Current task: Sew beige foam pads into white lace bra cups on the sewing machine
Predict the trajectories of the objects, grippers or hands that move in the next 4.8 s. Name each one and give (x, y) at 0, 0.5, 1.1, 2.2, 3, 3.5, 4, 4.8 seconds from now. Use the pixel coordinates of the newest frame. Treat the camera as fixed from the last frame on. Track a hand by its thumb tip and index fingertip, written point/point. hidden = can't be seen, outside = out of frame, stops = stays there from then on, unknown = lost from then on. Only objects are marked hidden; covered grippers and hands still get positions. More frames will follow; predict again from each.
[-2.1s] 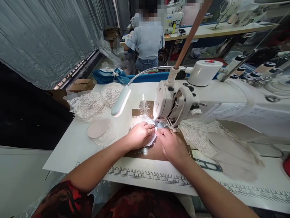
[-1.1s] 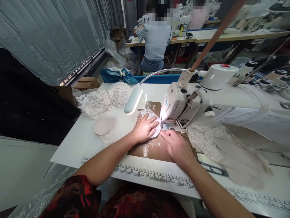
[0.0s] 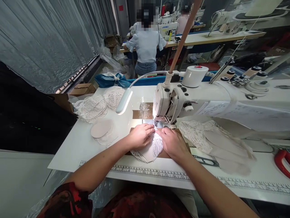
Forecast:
white lace bra cup with beige foam pad: (149, 147) (146, 138) (144, 137) (141, 133) (143, 130) (140, 122) (140, 120) (145, 139)
left hand: (152, 138)/(156, 130) (147, 135)/(154, 132) (147, 134)/(146, 138) (150, 142)/(157, 142) (148, 135)/(155, 131) (148, 132)/(156, 131) (148, 128)/(155, 125) (152, 135)/(148, 137)
right hand: (164, 136)/(156, 131) (163, 136)/(156, 134) (163, 139)/(155, 136) (165, 143)/(156, 141) (164, 139)/(157, 139) (165, 138)/(156, 132) (165, 136)/(155, 129) (161, 140)/(154, 139)

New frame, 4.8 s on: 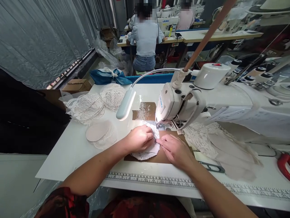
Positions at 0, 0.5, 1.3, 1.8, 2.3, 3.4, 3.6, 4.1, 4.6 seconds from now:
white lace bra cup with beige foam pad: (147, 143) (147, 144) (146, 133) (145, 127) (144, 124) stops
left hand: (155, 139)/(150, 140) (153, 140)/(157, 135) (151, 137)/(157, 133) (153, 134)/(156, 129) (154, 142)/(157, 137) (151, 139)/(153, 138) (151, 139)/(156, 137) (152, 140)/(158, 136) (154, 139)/(157, 133)
right hand: (164, 144)/(156, 143) (167, 141)/(157, 137) (166, 140)/(157, 133) (165, 138)/(157, 132) (166, 138)/(158, 132) (161, 144)/(152, 143) (164, 140)/(156, 136) (166, 143)/(157, 139) (167, 139)/(158, 132)

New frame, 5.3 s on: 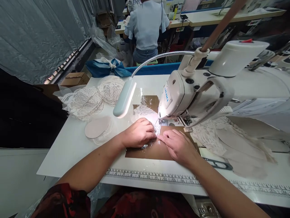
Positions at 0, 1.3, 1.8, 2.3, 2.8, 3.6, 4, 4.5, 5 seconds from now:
left hand: (152, 135)/(156, 137) (156, 136)/(154, 135) (155, 136)/(153, 135) (155, 136)/(153, 136) (149, 125)/(152, 125) (154, 134)/(160, 129) (157, 132)/(160, 126) (156, 131)/(158, 128) (157, 135)/(160, 132)
right hand: (168, 141)/(157, 137) (167, 141)/(157, 138) (166, 142)/(156, 139) (166, 140)/(156, 138) (169, 140)/(158, 137) (171, 140)/(161, 138) (171, 137)/(161, 131) (174, 134)/(162, 125) (172, 135)/(160, 130)

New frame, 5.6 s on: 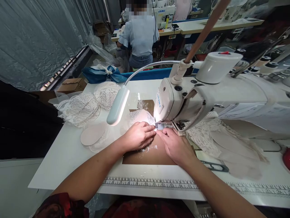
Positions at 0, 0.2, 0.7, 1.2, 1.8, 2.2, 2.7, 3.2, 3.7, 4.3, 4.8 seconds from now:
white lace bra cup with beige foam pad: (142, 120) (142, 118) (138, 116) (130, 113) stops
white lace bra cup with beige foam pad: (94, 136) (94, 136) (94, 136) (94, 136) (146, 167) (155, 159) (153, 156) (156, 159) (154, 155) (147, 147) (145, 144)
left hand: (154, 139)/(157, 133) (153, 136)/(155, 129) (150, 130)/(150, 121) (113, 119)/(107, 113) (143, 155)/(148, 142) (156, 142)/(156, 134) (153, 135)/(144, 133) (153, 133)/(153, 133) (157, 147)/(157, 138) (150, 139)/(156, 128) (157, 147)/(158, 137)
right hand: (167, 138)/(157, 130) (168, 139)/(156, 131) (167, 137)/(159, 133) (166, 138)/(159, 134) (165, 145)/(160, 143) (161, 149)/(162, 153) (161, 149)/(164, 155) (162, 141)/(160, 140) (162, 140)/(157, 134) (160, 138)/(157, 130) (166, 136)/(160, 133)

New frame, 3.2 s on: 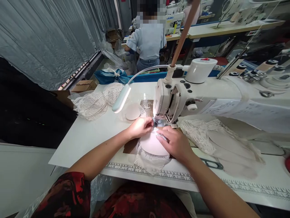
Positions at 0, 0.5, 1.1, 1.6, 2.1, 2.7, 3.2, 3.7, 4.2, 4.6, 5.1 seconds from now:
white lace bra cup with beige foam pad: (153, 151) (152, 148) (146, 141) (144, 138) (143, 137) (142, 135) (142, 133) (144, 133) (145, 129) (144, 126) (143, 124)
left hand: (152, 128)/(152, 128) (155, 140)/(156, 133) (149, 133)/(156, 124) (154, 140)/(156, 132) (151, 138)/(155, 132) (149, 134)/(153, 129) (153, 137)/(157, 131) (152, 134)/(157, 129) (151, 131)/(157, 128) (151, 130)/(155, 124) (150, 138)/(152, 130)
right hand: (159, 135)/(158, 135) (160, 135)/(156, 130) (159, 134)/(157, 127) (164, 132)/(160, 129) (166, 135)/(156, 131) (164, 135)/(155, 129) stops

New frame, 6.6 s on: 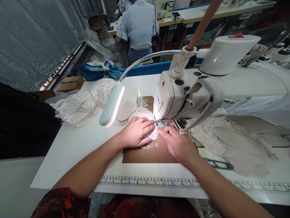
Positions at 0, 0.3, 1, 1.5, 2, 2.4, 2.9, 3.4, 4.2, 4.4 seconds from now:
white lace bra cup with beige foam pad: (143, 124) (143, 123) (143, 124) (143, 124) (143, 123) (143, 123) (143, 123) (142, 121) (140, 119) (139, 119)
left hand: (153, 139)/(155, 126) (154, 140)/(156, 127) (152, 136)/(150, 137) (153, 139)/(153, 139) (152, 142)/(156, 139) (152, 142)/(155, 140) (153, 136)/(157, 130) (152, 134)/(157, 129) (152, 130)/(155, 124) (153, 134)/(152, 123)
right hand: (171, 138)/(157, 129) (168, 141)/(157, 137) (165, 141)/(157, 138) (160, 146)/(155, 142) (159, 147)/(154, 144) (165, 143)/(157, 140) (168, 144)/(157, 141) (168, 138)/(157, 133) (170, 137)/(158, 130) (170, 137)/(159, 130)

